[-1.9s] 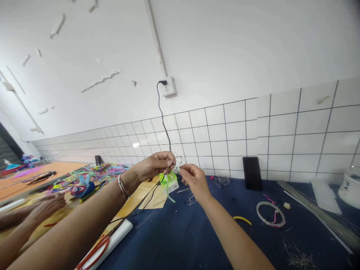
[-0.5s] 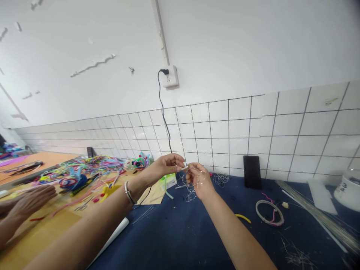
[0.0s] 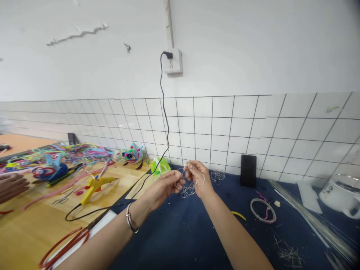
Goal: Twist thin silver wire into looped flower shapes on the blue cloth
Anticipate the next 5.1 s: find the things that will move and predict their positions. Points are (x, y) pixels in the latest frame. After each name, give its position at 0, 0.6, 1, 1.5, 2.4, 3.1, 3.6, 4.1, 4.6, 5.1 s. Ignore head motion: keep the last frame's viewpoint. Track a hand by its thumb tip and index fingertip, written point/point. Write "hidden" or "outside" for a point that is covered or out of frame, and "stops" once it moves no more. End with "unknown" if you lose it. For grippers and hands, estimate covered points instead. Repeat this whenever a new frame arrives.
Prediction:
looped silver wire flower: (191, 175) (181, 169) (179, 168) (181, 168) (185, 169) (185, 168) (186, 169) (191, 176) (192, 178) (191, 184)
left hand: (180, 174)/(182, 178) (172, 166)/(172, 169) (177, 164)/(174, 170) (173, 161)/(179, 163) (181, 164)/(182, 160) (180, 162)/(178, 164) (182, 163)/(180, 166) (186, 170)/(186, 171) (188, 172)/(187, 173) (188, 174)/(189, 176)
right hand: (190, 164)/(188, 164) (191, 164)/(190, 162) (183, 173)/(180, 166) (187, 166)/(187, 166) (190, 167)/(191, 165) (193, 163)/(194, 164) (194, 164)/(195, 163) (200, 170)/(200, 169) (199, 172)/(200, 171) (197, 176)/(196, 175)

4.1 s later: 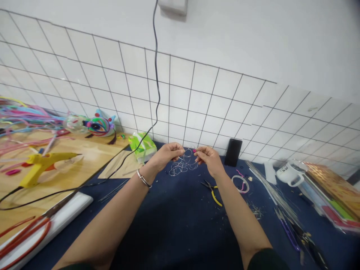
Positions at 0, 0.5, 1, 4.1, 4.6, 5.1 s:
looped silver wire flower: (189, 157) (189, 159) (191, 166) hidden hidden hidden
left hand: (184, 151)/(182, 152) (185, 153)/(183, 154) (188, 156)/(188, 158) unknown

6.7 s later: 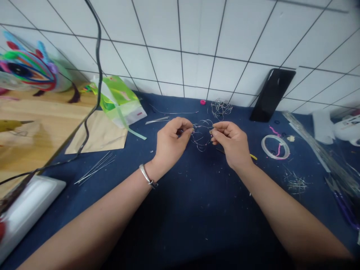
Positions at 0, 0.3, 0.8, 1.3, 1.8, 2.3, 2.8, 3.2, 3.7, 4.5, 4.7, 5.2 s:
looped silver wire flower: (202, 135) (199, 137) (200, 136) (202, 133) (202, 132) (200, 133) (199, 134) (200, 135) (208, 139) (200, 125) (200, 122) (206, 125)
left hand: (189, 130)/(191, 127) (186, 131)/(188, 127) (187, 132)/(194, 128) (191, 133)/(197, 133) (196, 132)/(200, 135) (195, 133)/(195, 133) (190, 128)/(194, 130) (188, 131)/(190, 135) (197, 137)/(201, 133) (187, 127)/(188, 130) (190, 129)/(190, 131) (194, 134)/(194, 139)
right hand: (213, 131)/(213, 126) (211, 134)/(211, 130) (209, 135)/(207, 130) (213, 133)/(210, 128) (212, 135)/(210, 129) (211, 136)/(210, 128) (215, 139)/(212, 127) (218, 139)/(215, 126) (224, 131)/(223, 121) (222, 135)/(218, 126) (213, 141)/(213, 130) (223, 135)/(219, 126)

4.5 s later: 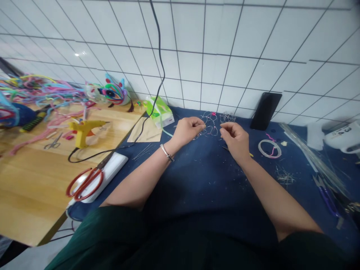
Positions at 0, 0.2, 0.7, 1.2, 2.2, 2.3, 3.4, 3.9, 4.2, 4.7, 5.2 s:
looped silver wire flower: (211, 125) (212, 124) (215, 125) (217, 131) (215, 132) (214, 134) (212, 128) (214, 127) (215, 126) (213, 124) (209, 123)
left hand: (204, 126)/(204, 128) (206, 128)/(206, 129) (208, 129)/(208, 133) (211, 136)/(211, 139) (209, 135)/(208, 138) (208, 135)/(207, 138) (208, 131)/(207, 134) (209, 132)/(209, 130) (211, 133)/(209, 129) (209, 133)/(209, 131) (199, 130)/(204, 128)
right hand: (223, 130)/(222, 126) (219, 134)/(219, 128) (224, 132)/(222, 127) (224, 130)/(222, 124) (223, 131)/(221, 124) (222, 131)/(221, 125) (219, 132)/(219, 130) (220, 132)/(219, 129) (220, 133)/(219, 130) (218, 135)/(217, 132) (222, 133)/(220, 129)

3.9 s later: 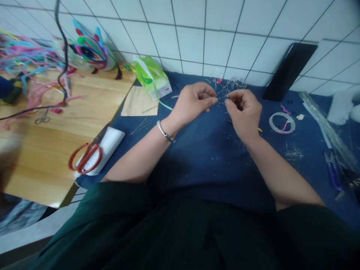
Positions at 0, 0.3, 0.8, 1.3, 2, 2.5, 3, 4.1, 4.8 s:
looped silver wire flower: (222, 92) (223, 91) (221, 89) (215, 88) (221, 98) (220, 96) (219, 99) (215, 101) (213, 100)
left hand: (216, 100)/(215, 98) (218, 102)/(215, 97) (215, 101)/(215, 99) (202, 98)/(209, 96) (212, 103)/(217, 102) (217, 99)/(219, 101) (213, 99)/(215, 104) (209, 102)/(210, 104) (206, 100)/(207, 103)
right hand: (230, 100)/(228, 96) (229, 101)/(228, 97) (226, 103)/(225, 101) (232, 101)/(229, 96) (232, 100)/(232, 92) (231, 101)/(230, 94) (229, 102)/(229, 96) (230, 101)/(228, 98) (221, 110)/(219, 103)

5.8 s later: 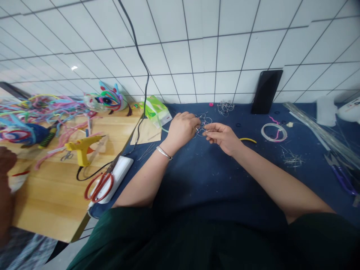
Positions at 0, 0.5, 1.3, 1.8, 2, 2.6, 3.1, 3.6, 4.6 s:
looped silver wire flower: (202, 125) (203, 125) (204, 128) (203, 132) (202, 131) (207, 127) (206, 129) (210, 129) (199, 144)
left hand: (198, 125)/(199, 126) (200, 127)/(201, 128) (205, 128)/(205, 130) (207, 134)/(208, 135) (207, 134)/(209, 136) (202, 130)/(206, 130) (200, 132)/(207, 128) (198, 123)/(203, 119) (193, 143)/(194, 144)
right hand: (208, 134)/(206, 128) (210, 131)/(208, 125) (210, 136)/(210, 129) (209, 137)/(205, 133) (210, 136)/(206, 136) (212, 131)/(210, 130) (210, 131)/(210, 130) (217, 131)/(217, 128) (205, 143)/(203, 142)

